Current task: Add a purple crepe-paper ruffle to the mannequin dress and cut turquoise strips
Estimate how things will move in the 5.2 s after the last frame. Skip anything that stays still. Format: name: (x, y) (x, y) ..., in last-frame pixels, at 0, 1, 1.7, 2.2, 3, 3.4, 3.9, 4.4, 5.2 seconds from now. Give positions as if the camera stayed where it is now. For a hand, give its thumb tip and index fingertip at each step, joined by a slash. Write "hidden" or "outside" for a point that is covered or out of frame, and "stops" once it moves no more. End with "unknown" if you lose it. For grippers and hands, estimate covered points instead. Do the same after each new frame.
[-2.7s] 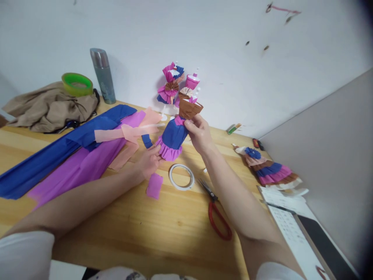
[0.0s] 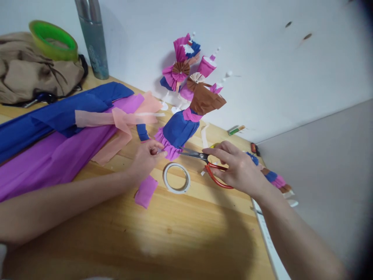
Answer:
mannequin in brown, blue and purple paper dress: (184, 124) (184, 126) (186, 125) (186, 126) (189, 126) (189, 126) (193, 129) (194, 130) (185, 125)
red and yellow handled scissors: (210, 161) (206, 153) (221, 155) (221, 146) hidden hidden hidden hidden (282, 46)
left hand: (166, 152)/(162, 152) (167, 156)/(162, 166) (166, 152)/(165, 155) (166, 147)/(166, 153) (170, 152)/(167, 160) (170, 153)/(167, 160) (175, 158)/(170, 168) (178, 165)/(173, 171) (154, 144)/(160, 147)
right hand: (211, 162)/(202, 152) (211, 150)/(197, 145) (207, 157)/(210, 145) (194, 142)/(203, 136) (221, 110)/(248, 93) (224, 74)/(262, 50) (236, 73)/(281, 55) (236, 72)/(258, 56) (230, 73)/(254, 53)

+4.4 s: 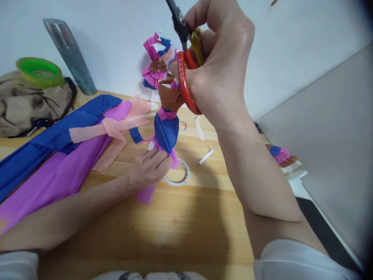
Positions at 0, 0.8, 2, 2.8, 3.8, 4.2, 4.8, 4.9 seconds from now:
mannequin in brown, blue and purple paper dress: (167, 124) (165, 122) (164, 116) stops
red and yellow handled scissors: (188, 47) (193, 45) (205, 54) (201, 185) (231, 169) (229, 172) (227, 182) (218, 180)
white tape roll: (177, 173) (177, 173) (177, 173) (177, 173) (177, 173) (185, 174) (189, 161) (190, 160)
left hand: (168, 159)/(166, 166) (147, 145)/(153, 146) (167, 146)/(162, 143) (167, 144)/(167, 142) (170, 169)/(172, 163) (177, 185)/(174, 190) (181, 174)/(192, 177) (180, 179)/(189, 181)
right hand: (185, 66)/(190, 50) (186, 67)/(193, 46) (173, 69)/(199, 43) (209, 191)/(185, 186) (233, 171)/(220, 158) (223, 174)/(215, 162) (221, 185)/(213, 168) (213, 187)/(202, 168)

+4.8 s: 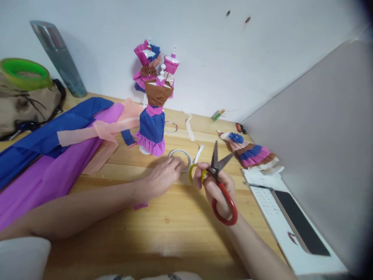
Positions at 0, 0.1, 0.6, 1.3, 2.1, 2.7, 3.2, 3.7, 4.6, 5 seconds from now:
red and yellow handled scissors: (212, 178) (205, 177) (181, 176) (178, 179) (177, 174) (174, 174) stops
left hand: (172, 174)/(183, 176) (171, 179)/(180, 180) (144, 147)/(145, 145) (155, 148)/(152, 146) (156, 146)/(152, 143) (157, 145)/(155, 150) unknown
right hand: (207, 181)/(200, 166) (200, 184)/(190, 166) (189, 175)/(167, 172) (184, 185)/(163, 180) (182, 174)/(164, 179) (179, 169)/(159, 177) (176, 171)/(161, 175) (173, 173)/(162, 176) (172, 174)/(163, 177) (170, 170)/(162, 175)

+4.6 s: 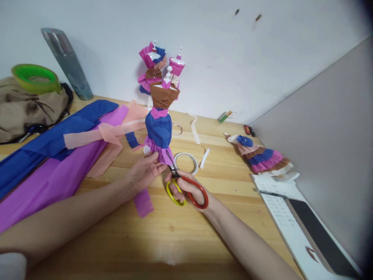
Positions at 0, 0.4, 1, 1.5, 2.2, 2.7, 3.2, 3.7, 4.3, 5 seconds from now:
red and yellow handled scissors: (179, 180) (178, 178) (179, 177) (181, 177) (181, 176) (179, 178) (178, 187) (181, 194) (183, 198) (179, 198)
tiny purple crepe-paper scrap: hidden hidden hidden hidden hidden hidden (158, 172) (165, 183) stops
right hand: (178, 180)/(168, 183) (176, 176)/(167, 180) (173, 178)/(165, 180) (173, 178)/(167, 179) (173, 177)/(168, 178) (170, 186)/(166, 179) (167, 192)/(169, 186) (180, 194)/(176, 186) (184, 204)/(176, 188) (185, 208)/(174, 187)

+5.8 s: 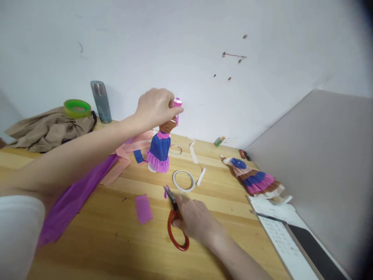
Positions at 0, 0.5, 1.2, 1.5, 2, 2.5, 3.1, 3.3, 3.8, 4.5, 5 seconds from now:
left hand: (175, 111)/(170, 113) (170, 110)/(171, 109) (166, 108)/(172, 110) (169, 114)/(174, 115) (149, 138)/(150, 137) (148, 159)/(150, 151) (151, 155)/(145, 157) (150, 157)/(145, 158) (151, 157)/(146, 156) (148, 154)/(146, 154) (150, 156)/(146, 153)
right hand: (179, 221)/(171, 197) (179, 221)/(172, 199) (179, 221)/(171, 194) (178, 220)/(171, 196) (174, 180)/(173, 184) (170, 166)/(171, 171) (170, 144)/(174, 138) (171, 149)/(174, 145) (170, 152)/(172, 148) (169, 155)/(170, 152) (167, 157)/(168, 154)

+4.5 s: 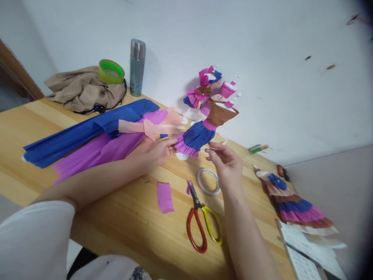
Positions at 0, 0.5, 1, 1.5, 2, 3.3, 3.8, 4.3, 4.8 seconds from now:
red and yellow handled scissors: (199, 210) (199, 210) (199, 210) (199, 210) (197, 208) (194, 209) (193, 205) stops
small purple crepe-paper rectangle: (165, 198) (165, 198) (165, 198) (165, 198) (165, 198) (165, 198) (165, 198) (165, 198) (180, 184)
tiny purple crepe-paper scrap: (188, 189) (188, 189) (188, 189) (188, 189) (188, 189) hidden (183, 176) (178, 164) hidden
left hand: (179, 141)/(177, 140) (179, 143)/(176, 139) (180, 139)/(181, 139) (187, 122)/(185, 118) (188, 108)/(191, 112) (184, 190)/(183, 193) (182, 174)/(180, 178) (180, 165)/(177, 167) (184, 176)/(180, 176)
right hand: (209, 150)/(209, 146) (206, 151)/(206, 148) (219, 149)/(220, 143) (207, 186)/(203, 182) (197, 213)/(196, 211) (193, 214)/(198, 201) (194, 208)/(197, 205) (188, 211)/(188, 206) (187, 181)/(187, 187)

